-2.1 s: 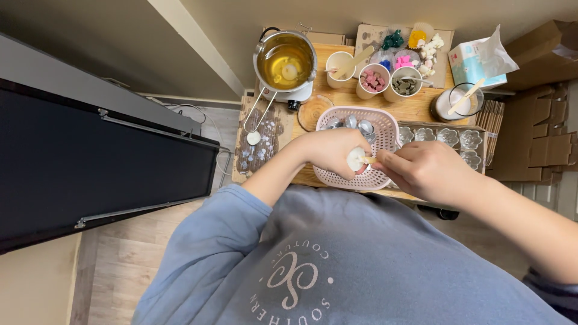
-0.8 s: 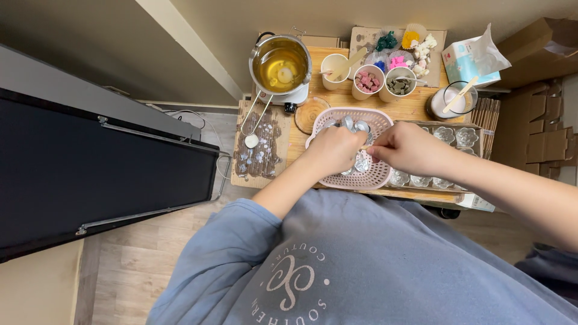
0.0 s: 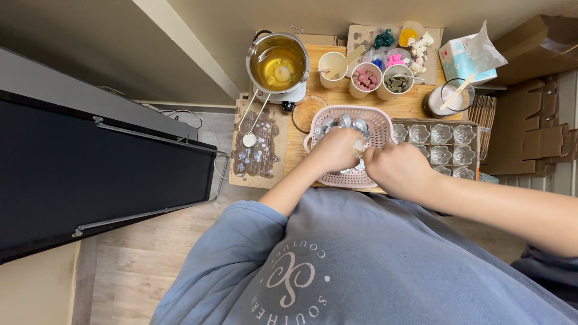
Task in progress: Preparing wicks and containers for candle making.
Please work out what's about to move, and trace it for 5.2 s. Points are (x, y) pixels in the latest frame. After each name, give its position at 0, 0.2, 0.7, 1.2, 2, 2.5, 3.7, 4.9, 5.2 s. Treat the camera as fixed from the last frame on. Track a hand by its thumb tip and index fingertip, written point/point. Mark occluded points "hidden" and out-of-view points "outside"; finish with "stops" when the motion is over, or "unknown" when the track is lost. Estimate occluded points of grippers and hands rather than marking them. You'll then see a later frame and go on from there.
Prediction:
white tealight candle in metal cup: (359, 146) (356, 146) (352, 139) (358, 147) (357, 157) (375, 137) (374, 141) stops
wooden craft stick: (362, 152) (360, 154) (362, 147) (367, 153) (370, 161) (388, 142) (383, 147) stops
left hand: (358, 157)/(358, 152) (358, 162)/(356, 155) (361, 151)/(357, 139) (363, 151)/(364, 137) (359, 173)/(363, 163) (371, 156)/(378, 123) (363, 147)/(379, 125) (357, 141)/(375, 124) (363, 147)/(372, 129)
right hand: (381, 166)/(383, 160) (380, 165)/(382, 161) (369, 152)/(377, 163) (376, 155)/(379, 171) (382, 171)/(386, 163) (396, 147)/(402, 157) (392, 152)/(386, 168) (386, 152)/(391, 152) (388, 152)/(389, 152)

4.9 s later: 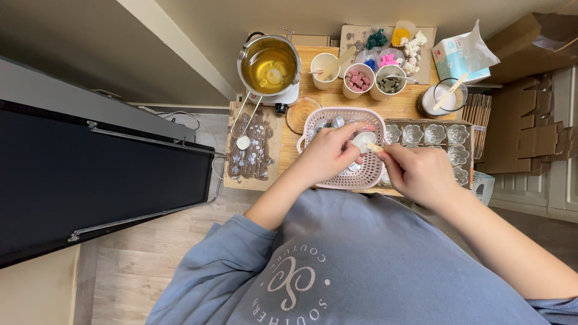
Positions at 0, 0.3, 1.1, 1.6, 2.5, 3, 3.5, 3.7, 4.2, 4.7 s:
white tealight candle in metal cup: (364, 142) (366, 144) (365, 140) (372, 140) (366, 142) (369, 131) (367, 134) (362, 137) hidden hidden
wooden craft stick: (375, 148) (377, 150) (375, 146) (383, 144) (376, 144) (381, 131) (373, 136) (366, 141) stops
left hand: (353, 147)/(370, 129) (359, 152)/(367, 134) (355, 151)/(366, 125) (359, 147)/(376, 127) (358, 146)/(364, 138) (365, 144)/(366, 129) (359, 149)/(362, 121) (358, 153)/(356, 130) (353, 153)/(357, 126) (354, 150)/(361, 125)
right hand: (381, 157)/(387, 156) (383, 157)/(385, 156) (382, 156)/(385, 158) (392, 153)/(397, 155) (393, 157)/(398, 150) (391, 125)/(391, 148) (383, 137)/(381, 146) (373, 144)/(372, 154) stops

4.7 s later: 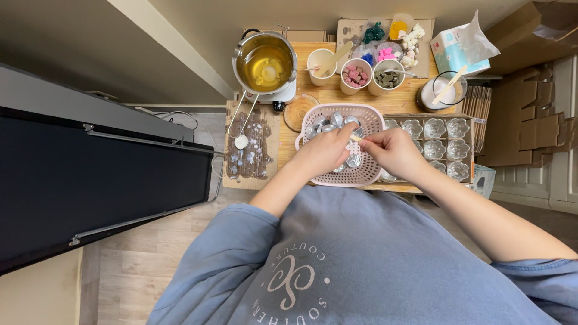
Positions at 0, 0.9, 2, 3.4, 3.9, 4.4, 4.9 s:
wooden craft stick: (356, 138) (352, 145) (346, 155) (348, 157) (347, 156) (349, 159) (354, 153)
left hand: (346, 150)/(352, 125) (351, 133)/(346, 136) (337, 133)/(343, 134) (340, 152)/(346, 149) (338, 154)/(352, 146) (334, 154)/(352, 149) (335, 150)/(356, 143)
right hand: (363, 144)/(364, 149) (355, 151)/(357, 150) (350, 161)/(344, 165) (352, 163)/(353, 166) (353, 162)/(356, 167) (353, 166)/(357, 168) (358, 159)/(363, 160)

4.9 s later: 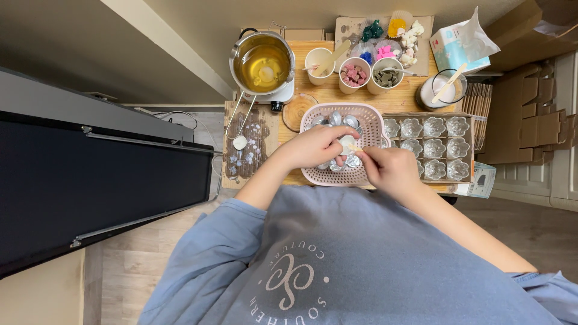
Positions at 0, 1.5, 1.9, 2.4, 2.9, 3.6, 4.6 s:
white tealight candle in metal cup: (346, 144) (352, 132) (351, 130) (349, 137) (348, 149) (345, 152) (349, 148)
wooden craft stick: (355, 149) (359, 138) (360, 139) (357, 147) stops
left hand: (336, 146)/(357, 139) (348, 143)/(358, 118) (349, 141)/(358, 120) (351, 136)/(350, 141) (346, 142)/(353, 149) (344, 144)/(351, 153) (350, 147)/(359, 150)
right hand: (359, 155)/(364, 156) (365, 146)/(362, 150) (362, 147)/(364, 136) (362, 153)/(372, 156) (359, 156)/(370, 161) (358, 157)/(367, 161) (360, 154)/(371, 157)

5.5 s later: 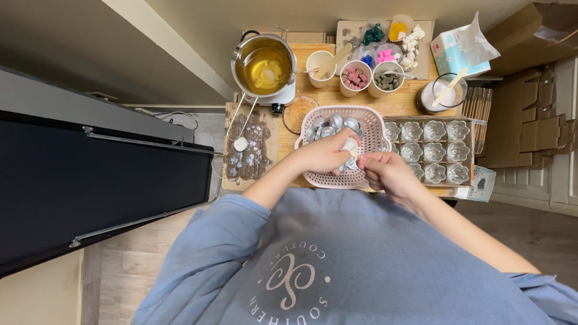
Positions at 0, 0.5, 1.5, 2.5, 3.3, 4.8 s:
white tealight candle in metal cup: (350, 147) (351, 152) (362, 151) (354, 139) (356, 139) hidden
wooden craft stick: (355, 155) (355, 159) (371, 159) (363, 149) (356, 151) hidden
left hand: (348, 153)/(357, 142) (347, 160)/(358, 146) (376, 165)/(371, 151) (356, 150)/(360, 124) (357, 151)/(353, 126) (344, 160)/(340, 149)
right hand: (362, 159)/(363, 169) (364, 164)/(360, 174) (381, 163)/(376, 172) (367, 156)/(366, 152) (364, 154)/(362, 163) (355, 165)/(356, 174)

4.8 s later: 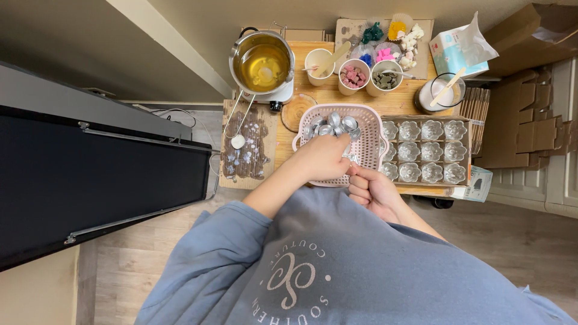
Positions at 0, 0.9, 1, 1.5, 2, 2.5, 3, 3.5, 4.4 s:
white tealight candle in metal cup: hidden (337, 154) (340, 152) (341, 154) (337, 159) (342, 151) (351, 143) (349, 145) hidden
wooden craft stick: hidden (342, 162) (344, 160) (345, 161) (340, 164) (350, 154) (361, 161) (354, 152) (354, 146)
left hand: (344, 159)/(339, 148) (337, 170)/(343, 147) (343, 169)/(345, 155) (351, 165)/(347, 154) (338, 173)/(340, 160) (350, 179)/(346, 159) (351, 136)/(354, 137) (347, 138)/(350, 143) (349, 143)/(346, 139)
right hand: (354, 165)/(356, 173) (348, 164)/(343, 175) (351, 162)/(346, 173) (350, 167)/(349, 167) (347, 167)/(347, 171) (357, 161)/(357, 158) (359, 148)/(363, 173) (357, 157)/(375, 159) (355, 149)/(362, 163)

